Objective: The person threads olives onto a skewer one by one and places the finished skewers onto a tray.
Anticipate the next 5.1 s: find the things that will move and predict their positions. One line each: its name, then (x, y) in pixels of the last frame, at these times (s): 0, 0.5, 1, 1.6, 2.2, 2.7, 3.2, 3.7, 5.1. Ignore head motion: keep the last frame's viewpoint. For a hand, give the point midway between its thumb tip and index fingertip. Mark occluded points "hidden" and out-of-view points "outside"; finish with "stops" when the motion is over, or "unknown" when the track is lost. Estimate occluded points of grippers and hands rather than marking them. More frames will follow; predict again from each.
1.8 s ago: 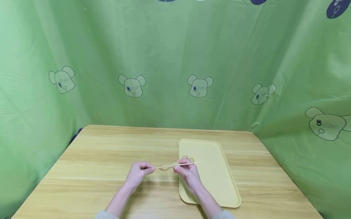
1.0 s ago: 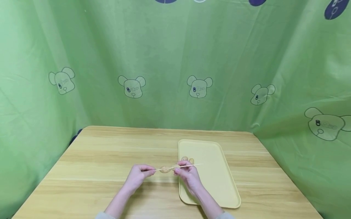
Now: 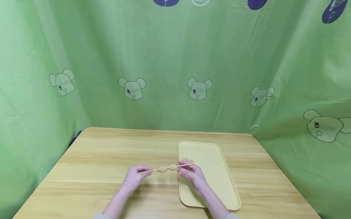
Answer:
wooden skewer: (167, 168) (165, 166) (163, 165) (161, 166) (162, 167) (161, 167) (158, 167) (158, 166) (158, 169)
tan olive: (162, 169) (159, 167) (157, 167) (155, 167) (156, 168) (155, 169) (152, 168) stops
tan olive: (173, 167) (169, 165) (168, 164) (166, 165) (167, 166) (166, 166) (163, 165) (163, 165) (163, 169)
left hand: (162, 170) (159, 168) (157, 168) (155, 169) (156, 170) (155, 170) (152, 170) stops
right hand: (188, 166) (199, 161) (206, 157) (203, 160) (200, 162) (199, 163) (201, 160) (201, 160) (200, 163)

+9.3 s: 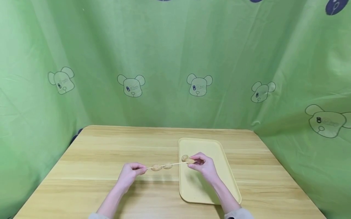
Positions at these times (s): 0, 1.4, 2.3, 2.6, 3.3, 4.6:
tan olive: (190, 161) (185, 164) (186, 163) (186, 162) (184, 160) (181, 162)
right hand: (199, 162) (192, 163) (194, 163) (195, 162) (193, 159) (189, 161)

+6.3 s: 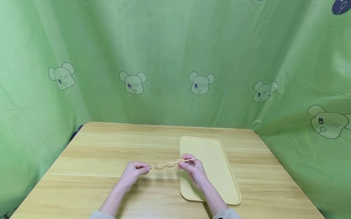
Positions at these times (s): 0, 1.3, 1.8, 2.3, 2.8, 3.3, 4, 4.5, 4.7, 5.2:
wooden skewer: (165, 164) (157, 159) (156, 160) (155, 160) (156, 161) (156, 161) stops
tan olive: (160, 167) (151, 162) (150, 162) (150, 163) (151, 163) (150, 163) stops
tan olive: (171, 164) (162, 159) (160, 159) (160, 160) (161, 160) (160, 161) (159, 162) stops
tan olive: (180, 161) (171, 155) (170, 156) (170, 157) (170, 157) (169, 158) (169, 158) stops
tan olive: (185, 156) (185, 156) (185, 156) (186, 157) (187, 157) (187, 158) (190, 157) stops
left hand: (159, 167) (152, 163) (150, 164) stops
right hand: (189, 160) (201, 149) (196, 151) (194, 153) (194, 156) (195, 158) (197, 158) stops

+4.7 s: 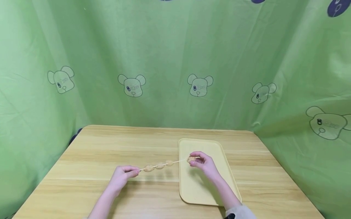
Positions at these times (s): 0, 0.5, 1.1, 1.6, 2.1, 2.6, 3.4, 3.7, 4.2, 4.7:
wooden skewer: (155, 167) (155, 166) (155, 167) (154, 167) (155, 167) (157, 167) (159, 169) (160, 169) (162, 173) (168, 175)
tan olive: (149, 168) (149, 169) (149, 169) (148, 169) (149, 169) (151, 169) (153, 170) (154, 171) (157, 176) (164, 178)
tan olive: (160, 166) (160, 166) (160, 167) (159, 167) (161, 167) (162, 167) (165, 168) (165, 169) (167, 171) (173, 172)
tan olive: (169, 163) (169, 163) (170, 164) (169, 164) (171, 165) (172, 164) (174, 165) (175, 166) (176, 166) (182, 165)
tan olive: (191, 159) (190, 160) (189, 160) (189, 160) (187, 161) (186, 162) (184, 162) (184, 162) (185, 162) (189, 159)
left hand: (149, 170) (149, 169) (149, 169) (148, 170) (149, 170) (151, 170) (154, 171) (154, 172) (156, 177) (164, 184)
right hand: (198, 158) (198, 159) (197, 160) (197, 159) (195, 160) (194, 161) (192, 162) (192, 162) (194, 161) (198, 158)

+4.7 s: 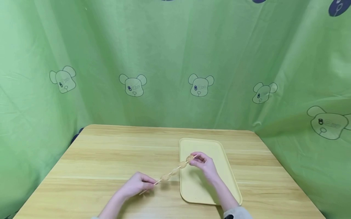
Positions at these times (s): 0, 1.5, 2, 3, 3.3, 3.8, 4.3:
wooden skewer: (169, 174) (187, 168) (193, 166) (203, 170) stops
tan olive: (165, 178) (186, 170) (192, 164) (201, 171) stops
tan olive: (174, 172) (190, 160) (195, 155) (201, 163) stops
tan olive: (183, 165) (193, 152) (196, 148) (200, 156) stops
tan olive: (190, 159) (196, 144) (198, 141) (199, 150) stops
left hand: (165, 183) (192, 180) (201, 174) (213, 179) (214, 180) (214, 180) (209, 178)
right hand: (199, 158) (218, 155) (239, 167) (245, 185) (245, 185) (245, 184) (245, 180)

